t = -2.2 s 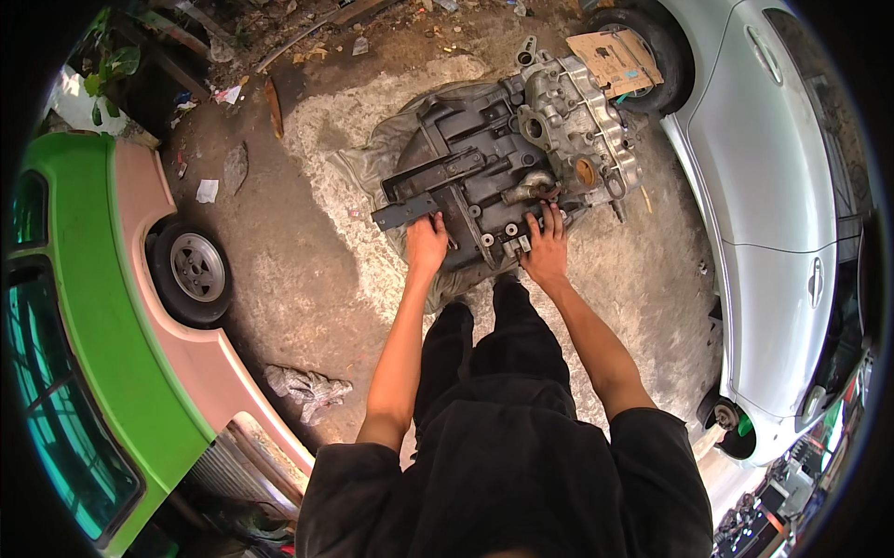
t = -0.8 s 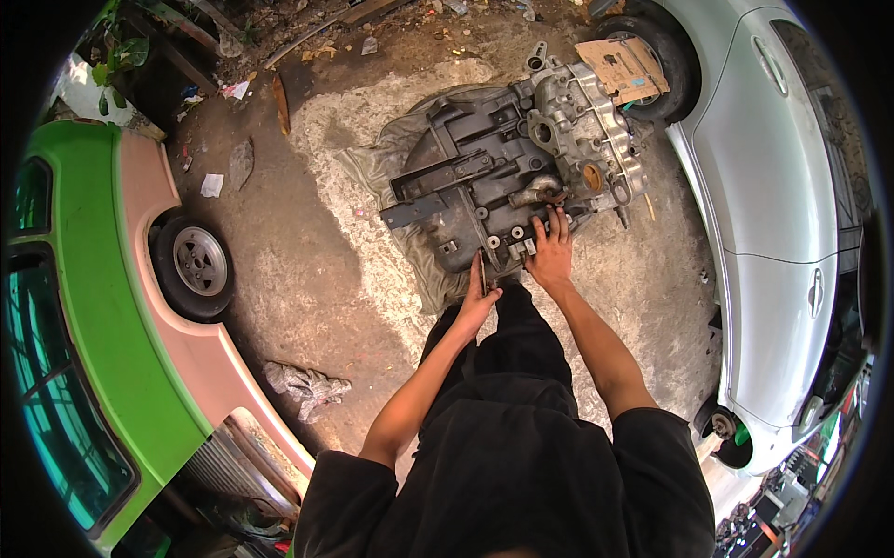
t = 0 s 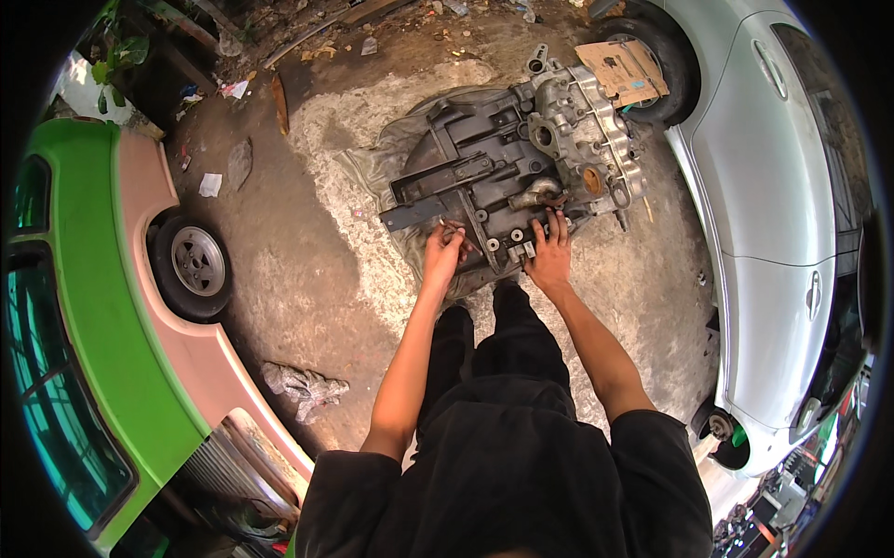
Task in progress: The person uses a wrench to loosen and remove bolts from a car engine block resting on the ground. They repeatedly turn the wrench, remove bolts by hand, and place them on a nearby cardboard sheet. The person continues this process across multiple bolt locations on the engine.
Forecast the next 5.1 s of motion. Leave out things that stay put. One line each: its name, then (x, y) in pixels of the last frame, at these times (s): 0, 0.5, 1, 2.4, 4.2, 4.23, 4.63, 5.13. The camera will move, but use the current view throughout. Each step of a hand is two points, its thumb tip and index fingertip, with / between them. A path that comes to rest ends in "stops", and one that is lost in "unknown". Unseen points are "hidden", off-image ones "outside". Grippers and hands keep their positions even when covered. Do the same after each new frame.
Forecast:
small metal wrench: (458, 239) (452, 247) (453, 256) (480, 274) (477, 274) (477, 274) (486, 275) (459, 243)
left hand: (460, 232)/(462, 228) (448, 213)/(440, 217) (448, 271)/(446, 267) (487, 293)/(475, 258) (492, 300)/(477, 256) (493, 301)/(477, 256) (500, 300)/(481, 255) (461, 239)/(464, 232)

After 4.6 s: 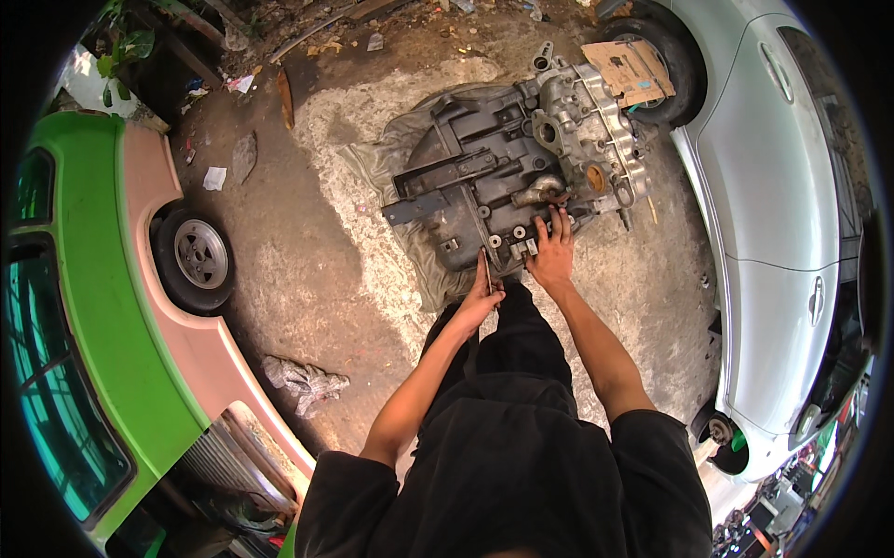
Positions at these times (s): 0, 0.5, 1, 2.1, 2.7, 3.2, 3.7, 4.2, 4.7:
small metal wrench: (487, 272) (461, 239) (457, 214) (472, 257) (460, 260) (504, 251) (626, 249) (692, 257) (711, 188)
left hand: (502, 297)/(483, 252) (464, 235)/(466, 228) (461, 208)/(455, 211) (482, 253)/(473, 242) (469, 253)/(458, 245) (519, 246)/(511, 245) (631, 253)/(617, 253) (693, 258)/(683, 258) (707, 173)/(700, 174)
right hand: (529, 255)/(537, 216) (529, 255)/(537, 218) (529, 257)/(537, 218) (529, 257)/(537, 217) (528, 255)/(536, 216) (548, 250)/(552, 228) (632, 259)/(632, 250) (694, 263)/(695, 257) (710, 190)/(710, 186)

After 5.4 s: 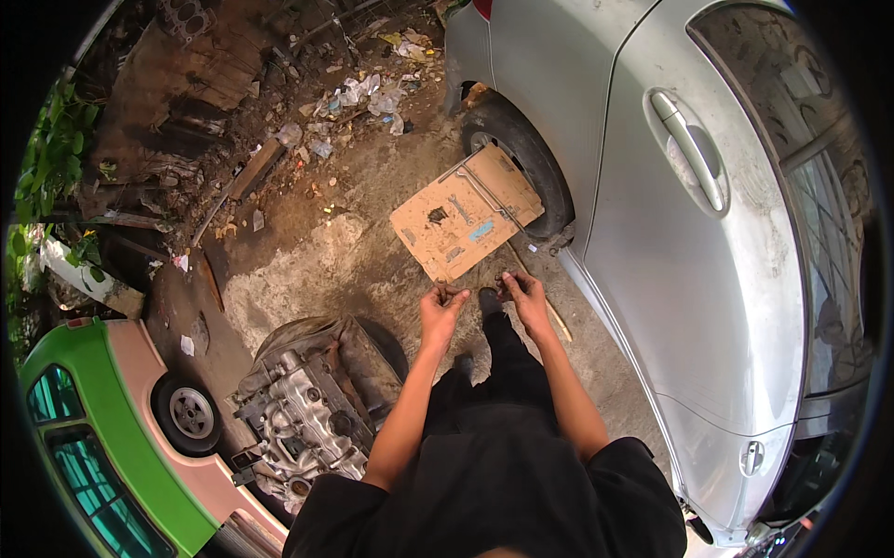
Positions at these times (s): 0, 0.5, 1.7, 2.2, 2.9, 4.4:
small metal wrench: (513, 282) (488, 218) (451, 245) (442, 391) (375, 494) (322, 481)
left hand: (465, 287)/(461, 293) (469, 233)/(466, 240) (432, 243)/(435, 240) (440, 402)/(445, 392) (377, 496)/(383, 490) (323, 487)/(321, 474)
right hand: (506, 275)/(501, 286) (484, 220)/(482, 219) (468, 245)/(467, 246) (448, 381)/(445, 377) (430, 482)/(422, 478) (315, 465)/(314, 454)

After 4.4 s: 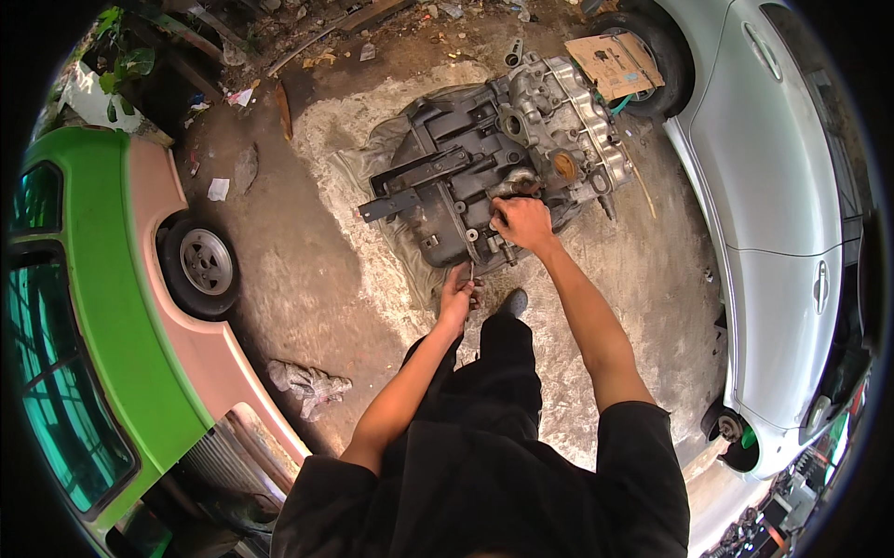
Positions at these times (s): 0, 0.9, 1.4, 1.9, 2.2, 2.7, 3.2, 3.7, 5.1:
small metal wrench: (471, 275) (479, 283) (483, 285) (484, 287) (482, 282) (480, 280) (457, 273) (453, 268) (429, 247)
left hand: (471, 283)/(469, 264) (486, 293)/(473, 264) (489, 300)/(475, 265) (495, 291)/(475, 269) (490, 286)/(492, 281) (495, 289)/(482, 281) (465, 274)/(458, 264) (461, 266)/(456, 262) (424, 242)/(422, 249)

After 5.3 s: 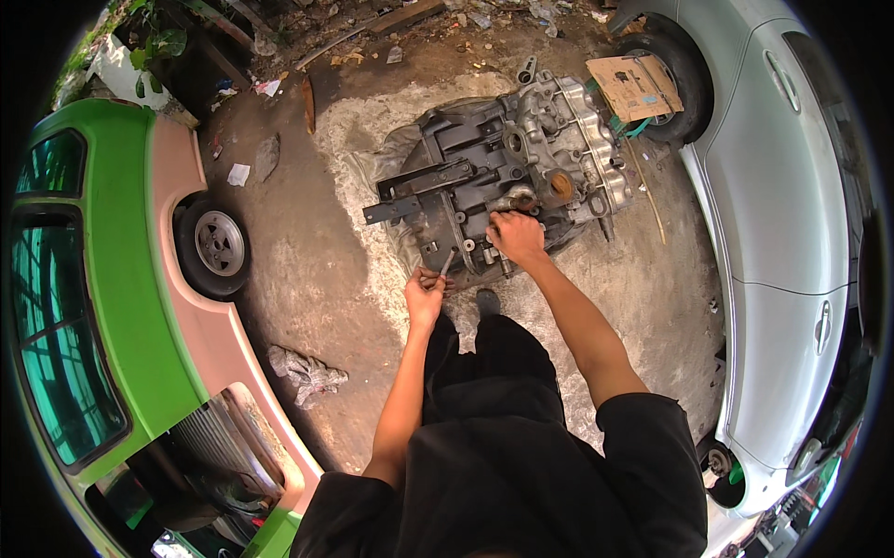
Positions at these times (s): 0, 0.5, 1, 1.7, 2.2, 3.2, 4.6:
small metal wrench: (446, 265) (464, 280) (469, 281) (473, 283) (476, 287) (447, 237) (465, 278)
left hand: (442, 276)/(436, 276) (468, 304)/(461, 266) (477, 291)/(464, 268) (481, 293)/(466, 271) (486, 298)/(468, 270) (448, 229)/(443, 228) (470, 292)/(462, 266)

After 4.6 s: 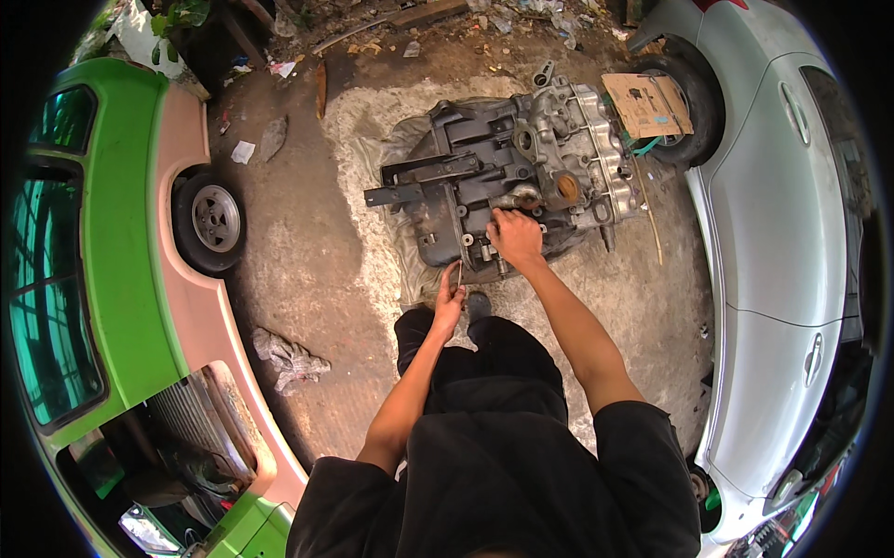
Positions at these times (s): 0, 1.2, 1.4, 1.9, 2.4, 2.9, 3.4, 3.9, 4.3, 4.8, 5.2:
small metal wrench: (460, 275) (461, 283) (462, 284) (471, 289) (445, 269) (450, 236) (432, 259) (457, 270) (456, 282) (456, 280) (464, 287)
left hand: (464, 290)/(458, 263) (469, 278)/(464, 268) (468, 282)/(463, 268) (484, 298)/(466, 269) (453, 274)/(457, 264) (449, 224)/(445, 229) (433, 250)/(431, 255) (461, 283)/(457, 257) (466, 276)/(463, 268) (465, 271)/(464, 270) (471, 279)/(466, 270)

